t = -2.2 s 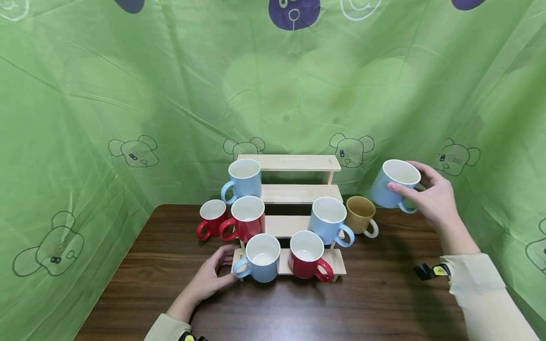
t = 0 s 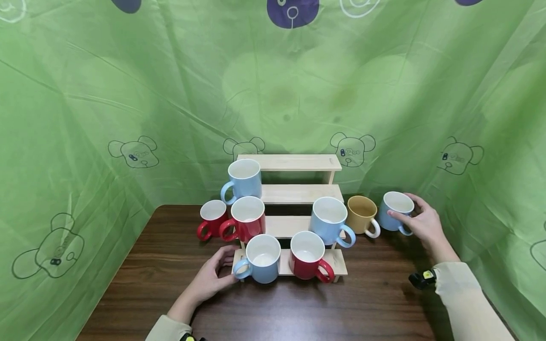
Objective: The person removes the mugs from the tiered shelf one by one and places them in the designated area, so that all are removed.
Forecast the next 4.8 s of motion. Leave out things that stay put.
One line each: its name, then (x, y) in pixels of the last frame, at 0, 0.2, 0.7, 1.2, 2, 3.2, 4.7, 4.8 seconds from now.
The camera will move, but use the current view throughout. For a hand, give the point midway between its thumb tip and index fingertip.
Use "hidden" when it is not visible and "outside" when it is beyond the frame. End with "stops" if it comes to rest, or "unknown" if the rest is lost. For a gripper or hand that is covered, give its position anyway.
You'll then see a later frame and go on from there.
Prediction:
right hand: (399, 205) (396, 206) (394, 208) (394, 208) (395, 208) (388, 224) (341, 257) (339, 259)

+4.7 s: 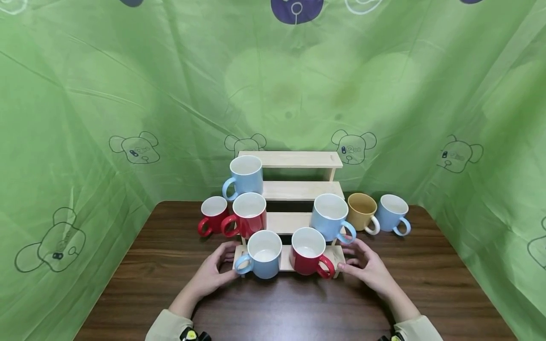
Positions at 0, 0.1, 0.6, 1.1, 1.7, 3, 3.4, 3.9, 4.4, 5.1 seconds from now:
left hand: (238, 259) (238, 259) (237, 259) (238, 259) (237, 260) (231, 250) (223, 241) (207, 220) (199, 200) (207, 172)

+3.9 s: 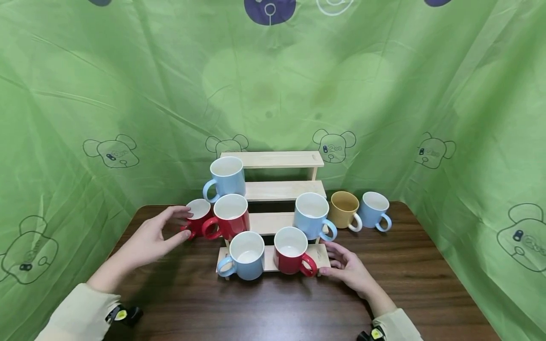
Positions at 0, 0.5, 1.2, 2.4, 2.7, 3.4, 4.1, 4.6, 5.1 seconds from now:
left hand: (188, 223) (178, 203) (187, 174) (209, 164) (214, 166) (218, 169) (221, 169) stops

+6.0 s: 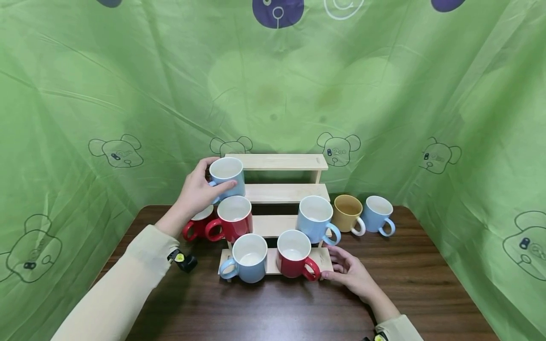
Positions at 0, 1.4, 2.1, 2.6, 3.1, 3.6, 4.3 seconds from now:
light blue mug: (228, 178) (204, 164) (185, 166) (171, 181) (162, 193) (163, 202) (167, 209)
left hand: (223, 170) (200, 156) (179, 157) (163, 172) (154, 184) (155, 195) (160, 203)

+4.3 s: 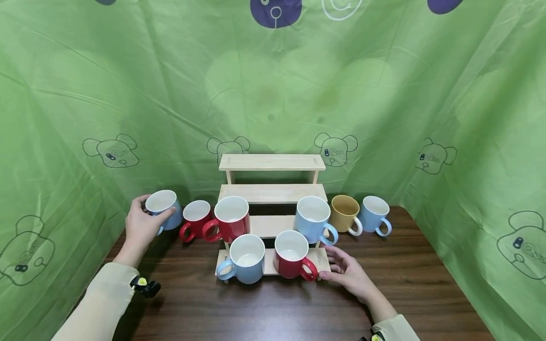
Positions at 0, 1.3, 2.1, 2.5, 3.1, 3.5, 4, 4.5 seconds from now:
light blue mug: (164, 209) (162, 219) stops
left hand: (156, 203) (154, 213) (154, 214) (148, 208) (142, 196) (148, 192) (164, 190) (181, 189)

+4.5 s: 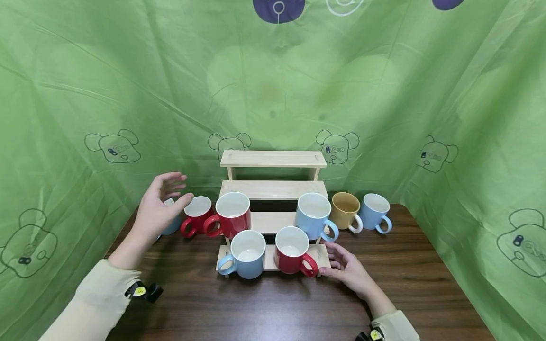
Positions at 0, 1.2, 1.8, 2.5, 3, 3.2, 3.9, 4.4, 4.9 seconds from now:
red mug: (234, 215) (234, 215) (233, 214) (234, 214) (233, 214) (233, 214) (229, 213) (220, 210) (208, 208)
left hand: (183, 185) (220, 200) (223, 205) (230, 208) (231, 208) (231, 208) (226, 206) (218, 203) (204, 200)

